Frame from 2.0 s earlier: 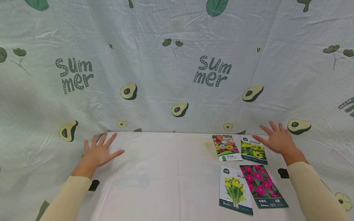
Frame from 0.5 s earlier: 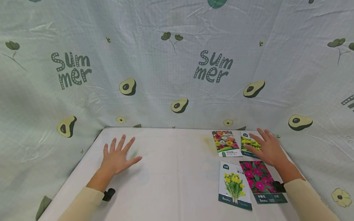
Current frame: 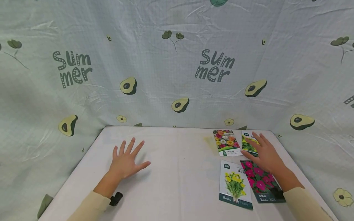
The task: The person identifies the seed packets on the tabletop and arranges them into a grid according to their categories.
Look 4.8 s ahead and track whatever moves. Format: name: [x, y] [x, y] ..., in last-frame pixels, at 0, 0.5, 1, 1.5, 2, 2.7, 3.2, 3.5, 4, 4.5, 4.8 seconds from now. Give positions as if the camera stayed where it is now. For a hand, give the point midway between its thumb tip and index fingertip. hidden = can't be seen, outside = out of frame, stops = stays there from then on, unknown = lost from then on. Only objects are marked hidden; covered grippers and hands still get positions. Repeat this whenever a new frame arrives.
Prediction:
right hand: [242, 146] [241, 152] [241, 157] [245, 162] [248, 165] [250, 168] [247, 169] [246, 169] stops

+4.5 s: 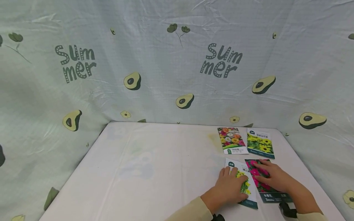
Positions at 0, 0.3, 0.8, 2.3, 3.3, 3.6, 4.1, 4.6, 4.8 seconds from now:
white seed packet with yellow dandelion bouquet: [240, 183] [240, 183] [240, 183] [237, 183] [233, 183] [232, 184] [231, 184] [228, 183] [227, 183]

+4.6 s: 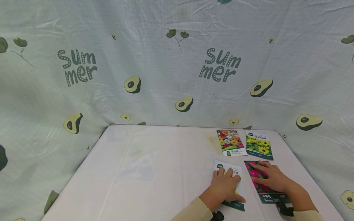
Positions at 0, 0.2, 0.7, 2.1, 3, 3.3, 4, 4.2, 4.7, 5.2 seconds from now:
white seed packet with yellow dandelion bouquet: [228, 185] [227, 185] [224, 184] [214, 181] [208, 179] [205, 178] [198, 174] [196, 174] [191, 172] [187, 170]
left hand: [241, 190] [240, 190] [237, 190] [225, 185] [219, 182] [217, 181] [209, 176] [206, 176] [201, 173] [197, 171]

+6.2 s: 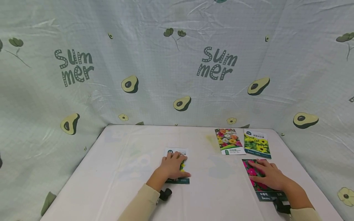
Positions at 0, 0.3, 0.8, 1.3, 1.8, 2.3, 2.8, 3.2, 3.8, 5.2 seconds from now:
white seed packet with yellow dandelion bouquet: [177, 166] [175, 165] [173, 165] [169, 163] [166, 162] [163, 161] [158, 159] [153, 157] [148, 155] hidden
left hand: [186, 166] [185, 166] [183, 165] [179, 163] [176, 162] [172, 161] [168, 159] [163, 158] [157, 155] unknown

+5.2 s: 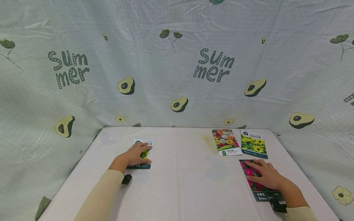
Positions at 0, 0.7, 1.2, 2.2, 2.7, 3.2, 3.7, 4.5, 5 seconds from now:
white seed packet with yellow dandelion bouquet: hidden [141, 154] [141, 153] [138, 154] [138, 154] [139, 161] [138, 168] [138, 179] [142, 185]

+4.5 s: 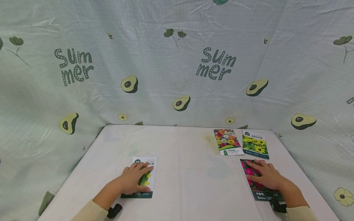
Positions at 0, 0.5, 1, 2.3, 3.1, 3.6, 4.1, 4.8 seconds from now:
white seed packet with yellow dandelion bouquet: [141, 177] [144, 183] [147, 185] [149, 185] [154, 185] [157, 184] stops
dark seed packet with magenta flowers: [262, 179] [262, 179] [262, 179] [262, 179] [262, 179] [262, 179] [258, 179] [253, 181]
left hand: [151, 178] [154, 185] [156, 187] [159, 187] unknown
right hand: [244, 169] [244, 170] [245, 170] [245, 170] [244, 170] [244, 170] [242, 170] [237, 172]

